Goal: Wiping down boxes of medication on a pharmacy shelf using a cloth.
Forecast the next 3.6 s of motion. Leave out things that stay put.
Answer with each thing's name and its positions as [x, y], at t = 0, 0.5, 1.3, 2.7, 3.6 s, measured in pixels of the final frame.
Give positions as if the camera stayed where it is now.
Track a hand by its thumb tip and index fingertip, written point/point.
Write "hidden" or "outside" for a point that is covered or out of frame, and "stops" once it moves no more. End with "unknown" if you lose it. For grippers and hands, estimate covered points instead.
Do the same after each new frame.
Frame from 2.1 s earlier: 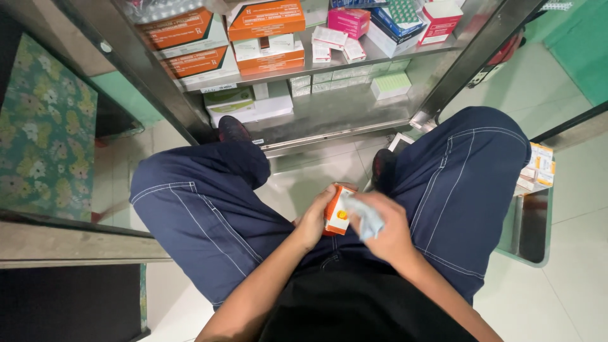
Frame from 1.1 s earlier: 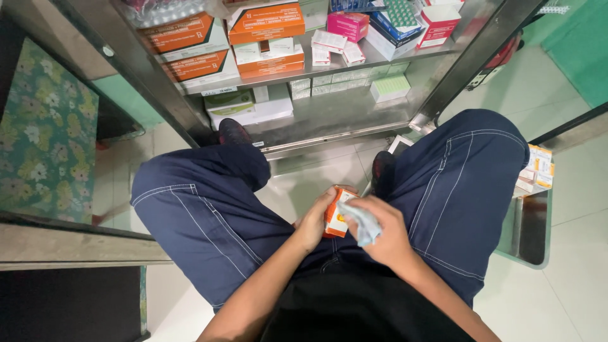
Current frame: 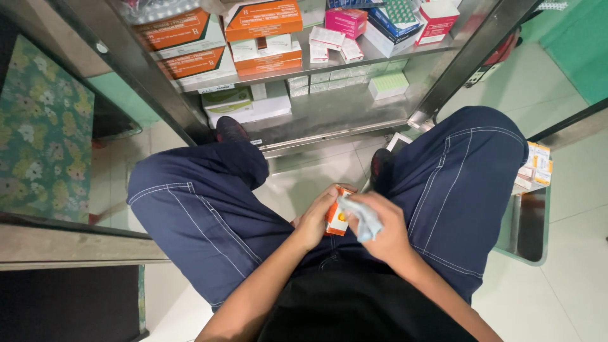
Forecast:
small orange and white medicine box: [338, 213] [339, 211] [330, 192] outside outside
light blue cloth: [364, 218] [370, 208] [346, 220] outside outside
left hand: [336, 192]/[357, 189] [339, 187]/[355, 184] [322, 174]/[340, 167] outside unknown
right hand: [346, 210]/[350, 198] [351, 205]/[353, 193] [332, 218]/[333, 198] outside [349, 16]/outside

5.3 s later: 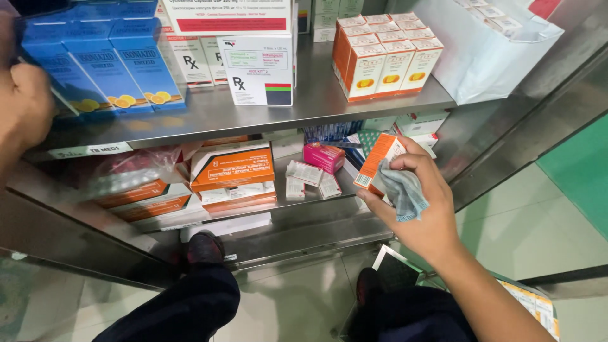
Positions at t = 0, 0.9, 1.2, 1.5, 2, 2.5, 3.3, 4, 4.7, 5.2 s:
small orange and white medicine box: [379, 163] [299, 202] [289, 211] [282, 202] [278, 213] [272, 208] [268, 208] [255, 208] [297, 186] [292, 189]
light blue cloth: [403, 192] [323, 235] [312, 225] [286, 259] [311, 232] [328, 194] [319, 222] [322, 218] [348, 216] [342, 218]
left hand: [20, 62]/[15, 17] [284, 182]/[311, 176] [271, 188]/[297, 179] [263, 187]/[283, 183] [268, 196]/[289, 181] [275, 215]/[282, 185] [255, 209]/[263, 180] [251, 189]/[265, 190] unknown
right hand: [365, 197]/[395, 168] [294, 247]/[304, 209] [293, 227]/[291, 200] [270, 238]/[271, 221] [297, 212]/[290, 197] [304, 201]/[303, 188] [289, 219]/[288, 198] [277, 226]/[288, 198] [301, 210]/[326, 196] [297, 214]/[320, 196]

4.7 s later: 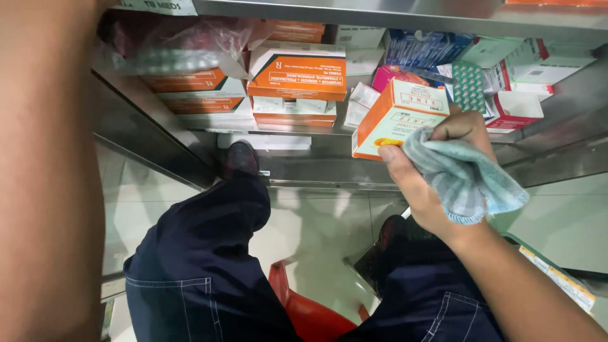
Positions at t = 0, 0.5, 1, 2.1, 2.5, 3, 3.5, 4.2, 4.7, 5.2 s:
small orange and white medicine box: [399, 119] [395, 121] [403, 120] [322, 272] [324, 319] [331, 304] [323, 312] [326, 309] [325, 318] [316, 341]
light blue cloth: [463, 176] [459, 177] [466, 178] outside [363, 339] outside outside [365, 340] outside outside
right hand: [393, 151]/[438, 142] [390, 155]/[435, 140] [396, 154]/[444, 145] [295, 319]/[313, 308] [343, 319]/[359, 310] outside/[330, 335] outside [352, 322]/[359, 314] [342, 335]/[354, 320] outside/[342, 330]

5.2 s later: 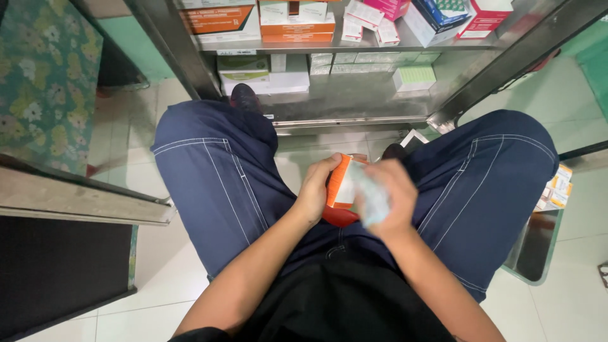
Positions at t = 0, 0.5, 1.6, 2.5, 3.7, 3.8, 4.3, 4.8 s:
small orange and white medicine box: [342, 182] [341, 178] [348, 173] [346, 170] [352, 174] [350, 173] [349, 177] [340, 174]
light blue cloth: [371, 196] [369, 194] [384, 182] [394, 170] [397, 166] [401, 165] [400, 177] [386, 179]
left hand: [347, 145]/[357, 164] [344, 148]/[355, 166] [346, 167]/[358, 155] [358, 171]/[363, 163] [359, 178]/[368, 163] [355, 175]/[365, 161] [345, 162]/[361, 160] [355, 164]/[359, 168]
right hand: [351, 191]/[363, 172] [352, 178]/[355, 170] [362, 177]/[366, 167] [372, 169]/[376, 170] [376, 165]/[379, 163] [378, 163]/[383, 161] [376, 174]/[380, 163] [362, 179]/[363, 168]

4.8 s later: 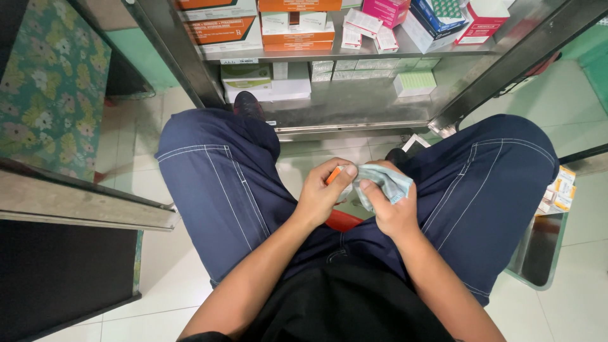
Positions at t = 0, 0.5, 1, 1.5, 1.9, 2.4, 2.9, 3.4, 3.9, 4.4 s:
small orange and white medicine box: [338, 180] [338, 180] [343, 186] [347, 191] [350, 194] [347, 189] [333, 179] [334, 176] [330, 171] [345, 171]
light blue cloth: [384, 183] [383, 181] [386, 178] [394, 182] [395, 185] [396, 177] [378, 186] [371, 187] [361, 199] [370, 200]
left hand: [353, 169]/[357, 173] [353, 174]/[357, 173] [362, 187]/[356, 173] [367, 197]/[354, 186] [371, 200]/[356, 192] [344, 166]/[354, 171] [335, 155]/[338, 155] [329, 156]/[337, 150] [327, 156]/[328, 145] [336, 161]/[351, 151]
right hand: [359, 184]/[361, 173] [360, 182]/[361, 178] [362, 184]/[369, 191] [373, 190]/[370, 190] [372, 190]/[366, 189] [376, 185]/[372, 178] [352, 189]/[354, 174] [348, 191]/[349, 177] [335, 210]/[339, 187] [338, 197]/[347, 181]

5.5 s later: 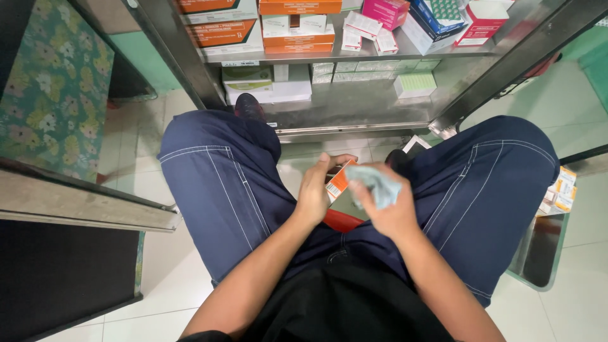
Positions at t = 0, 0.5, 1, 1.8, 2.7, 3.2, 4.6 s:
small orange and white medicine box: [339, 181] [339, 180] [345, 181] [353, 174] [359, 174] stops
light blue cloth: [375, 185] [385, 176] [387, 174] [394, 175] [400, 176] [400, 176] [399, 170]
left hand: [323, 156]/[356, 159] [316, 150]/[354, 153] [329, 159]/[357, 159] [353, 173]/[357, 148] [360, 175]/[362, 151] stops
right hand: [350, 185]/[353, 176] [357, 174]/[363, 167] [360, 172]/[367, 163] [367, 173]/[373, 167] [369, 171]/[375, 168] [370, 171]/[375, 167] [370, 165]/[374, 162]

